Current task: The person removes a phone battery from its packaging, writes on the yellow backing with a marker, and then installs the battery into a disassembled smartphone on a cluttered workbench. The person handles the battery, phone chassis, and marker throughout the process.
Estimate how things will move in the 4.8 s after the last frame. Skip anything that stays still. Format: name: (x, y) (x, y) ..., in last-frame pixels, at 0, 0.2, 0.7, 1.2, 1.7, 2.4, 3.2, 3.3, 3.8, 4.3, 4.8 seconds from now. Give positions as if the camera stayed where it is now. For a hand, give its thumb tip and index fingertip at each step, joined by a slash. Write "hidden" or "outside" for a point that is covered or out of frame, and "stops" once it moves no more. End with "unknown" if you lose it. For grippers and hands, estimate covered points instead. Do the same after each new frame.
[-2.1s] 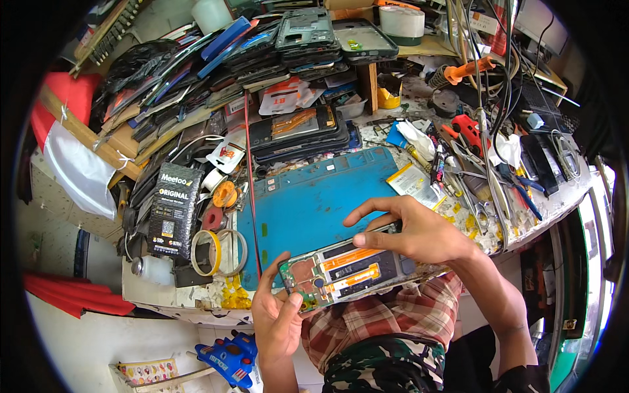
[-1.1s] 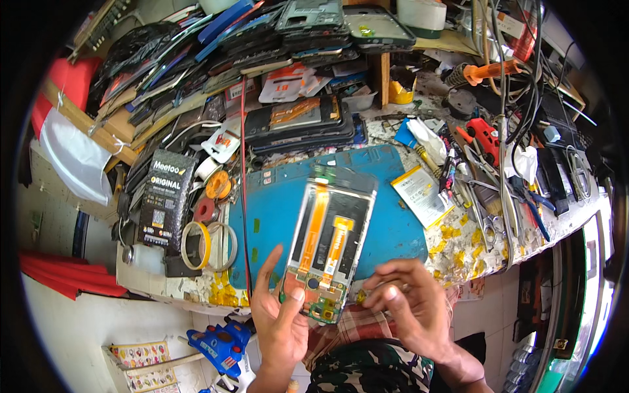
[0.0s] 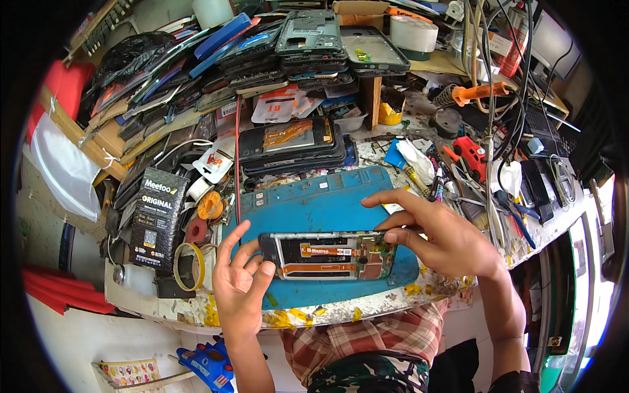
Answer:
disassembled smartphone chassis with screen: (327, 256) (333, 273) (343, 288) (346, 289) (348, 291) (343, 294) (340, 296) (340, 296) (339, 298) stops
left hand: (272, 264)/(248, 226) (297, 297)/(277, 259) (309, 306)/(296, 295) (313, 311)/(297, 302) (310, 319)/(292, 310) (314, 323)/(295, 315) (320, 325)/(301, 317) (320, 326)/(303, 317) (322, 326)/(304, 317) (325, 323)/(308, 316) (328, 325)/(311, 319)
right hand: (397, 235)/(372, 200) (401, 246)/(378, 209) (402, 282)/(398, 249) (400, 295)/(401, 276) (399, 301)/(398, 280) (387, 308)/(387, 292) (376, 316)/(377, 297) (374, 317)/(373, 297) (367, 318)/(369, 301) (356, 314)/(356, 303) (355, 320)/(352, 303)

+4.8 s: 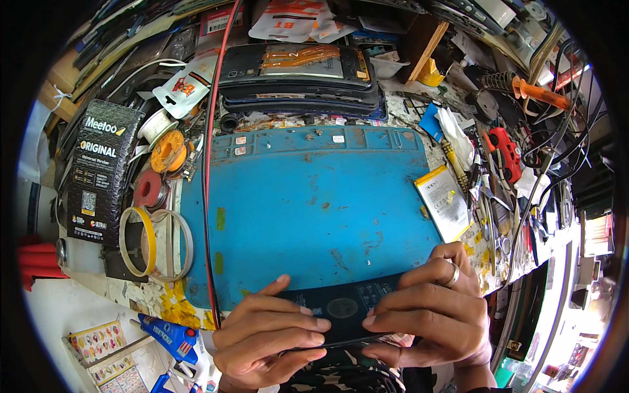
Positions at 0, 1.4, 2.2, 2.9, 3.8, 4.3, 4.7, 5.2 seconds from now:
disassembled smartphone chassis with screen: (346, 310) (353, 309) (351, 310) (349, 307) (354, 290) (371, 355) (179, 359) (187, 333)
left hand: (333, 345)/(309, 335) (330, 350)/(308, 318) (311, 343)/(291, 322) (309, 349)/(284, 329) (271, 315)/(248, 296) outside/(363, 289) outside/(95, 308) outside/(106, 302)
right hand: (369, 339)/(372, 323) (362, 335)/(357, 330) (371, 338)/(377, 321) (386, 334)/(398, 310) (433, 274)/(447, 209) (327, 328)/(264, 240) (516, 231)/(509, 175) (374, 362)/(385, 322)

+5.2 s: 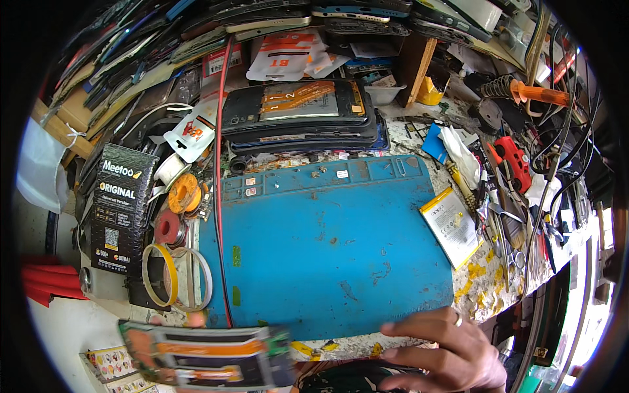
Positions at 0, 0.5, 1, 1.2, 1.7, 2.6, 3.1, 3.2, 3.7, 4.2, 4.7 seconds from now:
disassembled smartphone chassis with screen: (206, 357) (346, 259) (343, 283) (347, 288) stops
left hand: outside/(130, 327) (183, 363)/(240, 223) (301, 328)/(249, 230) (300, 329)/(260, 237) (311, 341)/(256, 242) (309, 352)/(257, 244) (308, 353)/(257, 243) (309, 354)/(259, 244) (309, 352)/(259, 245) (309, 351)/(265, 249) (311, 348)/(277, 258)
right hand: (382, 385)/(390, 348) (407, 318)/(418, 185) (385, 315)/(372, 247) (367, 311)/(358, 281) (348, 301)/(328, 290) (349, 315)/(334, 304) (353, 321)/(327, 308) (353, 321)/(327, 308) (356, 320)/(330, 307) (363, 326)/(334, 311) (366, 319)/(332, 307)

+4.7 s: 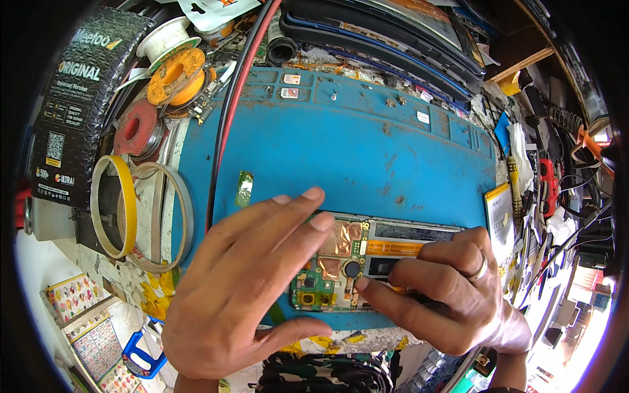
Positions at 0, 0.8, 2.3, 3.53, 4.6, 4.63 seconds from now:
left hand: (322, 334)/(324, 210) (327, 331)/(319, 214) (327, 336)/(327, 256) (364, 299)/(388, 290) (335, 325)/(350, 297) (335, 324)/(350, 296)
right hand: (395, 305)/(368, 289) (389, 318)/(365, 294) (399, 289)/(377, 249) (443, 304)/(420, 279) (399, 320)/(395, 300) (398, 321)/(393, 301)

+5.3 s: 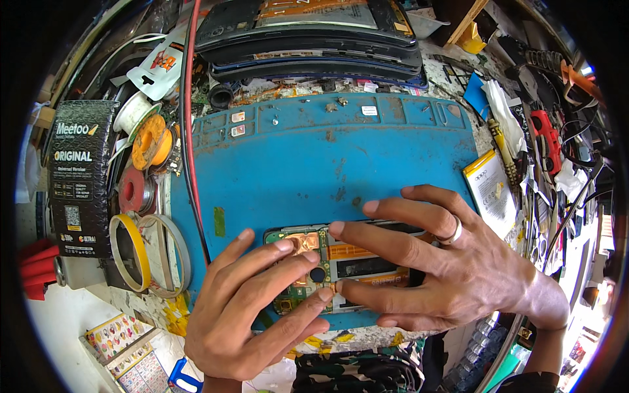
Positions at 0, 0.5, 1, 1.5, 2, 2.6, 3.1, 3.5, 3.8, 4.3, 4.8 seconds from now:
silver phone battery with yellow edges: (490, 193) (490, 193) (490, 193) (490, 193) (490, 193) (490, 193) (490, 193) (488, 193) (504, 165) (463, 343) (453, 359)
left hand: (323, 317)/(331, 293) (332, 323)/(324, 294) (323, 314)/(326, 292) (355, 353)/(353, 294) (358, 356)/(336, 276) (375, 341)/(349, 289) (373, 340)/(347, 286) (357, 322)/(319, 242) (354, 316)/(321, 255) (436, 332)/(464, 332) (445, 355)/(446, 358)
right hand: (380, 321)/(356, 296) (371, 320)/(342, 294) (360, 332)/(346, 296) (310, 357)/(341, 303) (349, 364)/(379, 297) (392, 337)/(409, 285) (414, 322)/(425, 276) (483, 224)/(510, 193) (505, 212)/(511, 202) (463, 310)/(477, 309) (464, 340)/(476, 292)

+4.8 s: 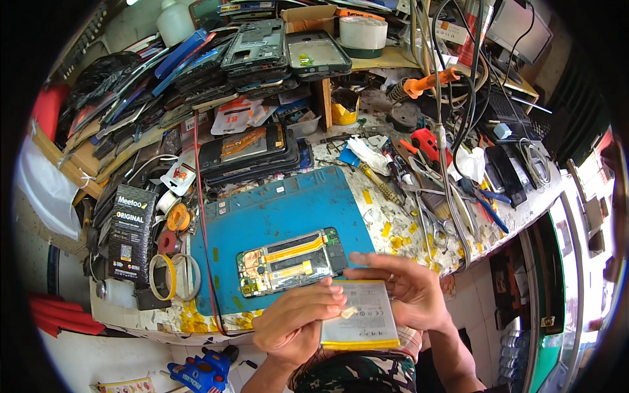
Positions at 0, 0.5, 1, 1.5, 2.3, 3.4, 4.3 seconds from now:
silver phone battery with yellow edges: (359, 314) (345, 288) (303, 275) (296, 259) stops
left hand: (345, 309)/(338, 305) (329, 311)/(326, 285) (259, 302)/(251, 297) (278, 304)/(242, 241) (283, 309)/(243, 246) (278, 301)/(259, 257) (277, 304)/(276, 276)
right hand: (369, 304)/(360, 265) (369, 285)/(377, 245) (330, 267)/(327, 242) (303, 240)/(299, 232) (313, 255)/(306, 240) (316, 261)/(299, 240) (331, 277)/(319, 259)

